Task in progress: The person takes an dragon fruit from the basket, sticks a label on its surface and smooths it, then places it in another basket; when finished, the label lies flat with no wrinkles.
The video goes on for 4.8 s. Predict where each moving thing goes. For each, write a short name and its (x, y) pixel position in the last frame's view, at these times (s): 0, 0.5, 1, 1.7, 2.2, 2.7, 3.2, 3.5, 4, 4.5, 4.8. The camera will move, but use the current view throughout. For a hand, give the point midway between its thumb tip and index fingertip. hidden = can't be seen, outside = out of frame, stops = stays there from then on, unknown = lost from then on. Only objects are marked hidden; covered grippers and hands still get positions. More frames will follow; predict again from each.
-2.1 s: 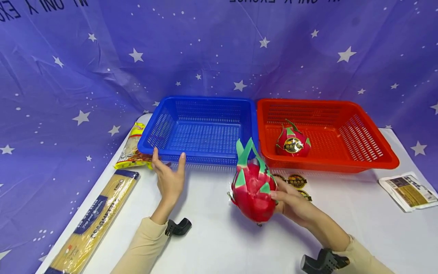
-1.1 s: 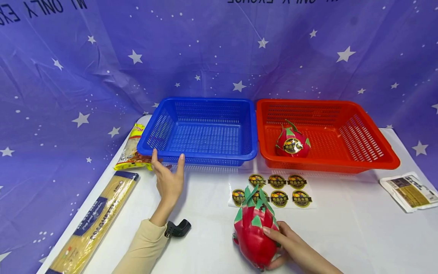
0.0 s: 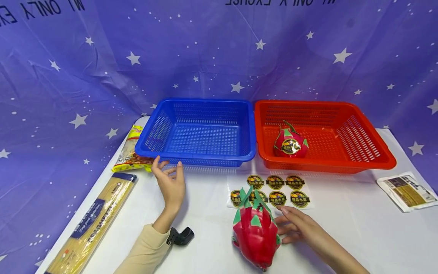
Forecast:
round black and gold label: (255, 182) (255, 182) (255, 182) (255, 182) (256, 182) (256, 183) (256, 183) (258, 182) (265, 180) (273, 190) (279, 194)
left hand: (169, 160) (208, 176) (230, 181) (235, 184) (236, 184) (236, 184) (236, 184) (236, 184) (235, 183) (242, 203) (249, 214)
right hand: (279, 210) (280, 188) (269, 171) (265, 171) (262, 174) (258, 178) (256, 181) (258, 179) (264, 176) (273, 186) (280, 189)

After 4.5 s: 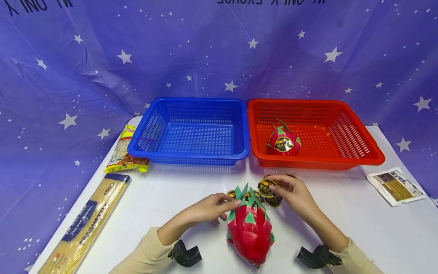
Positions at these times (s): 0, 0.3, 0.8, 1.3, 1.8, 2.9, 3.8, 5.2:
red dragon fruit with green tips: (250, 232) (250, 233) (253, 235) (252, 232) (248, 211) (247, 206) (250, 204) (251, 200)
round black and gold label: (267, 188) (272, 191) (276, 197) (277, 196) (279, 198) (262, 211) (263, 210) (261, 208)
left hand: (236, 201) (243, 212) (246, 216) (248, 214) (240, 195) (237, 192) (236, 195) (234, 195)
right hand: (266, 184) (273, 186) (277, 191) (279, 189) (279, 192) (257, 207) (261, 196) (262, 191)

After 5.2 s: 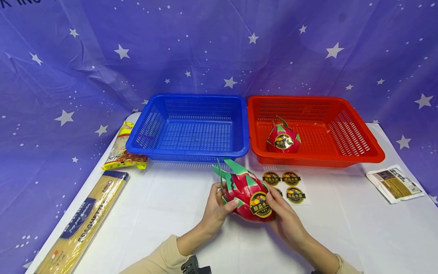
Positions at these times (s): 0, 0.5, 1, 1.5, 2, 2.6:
right hand: (262, 189) (262, 189) (256, 197) (254, 198) (263, 189) unknown

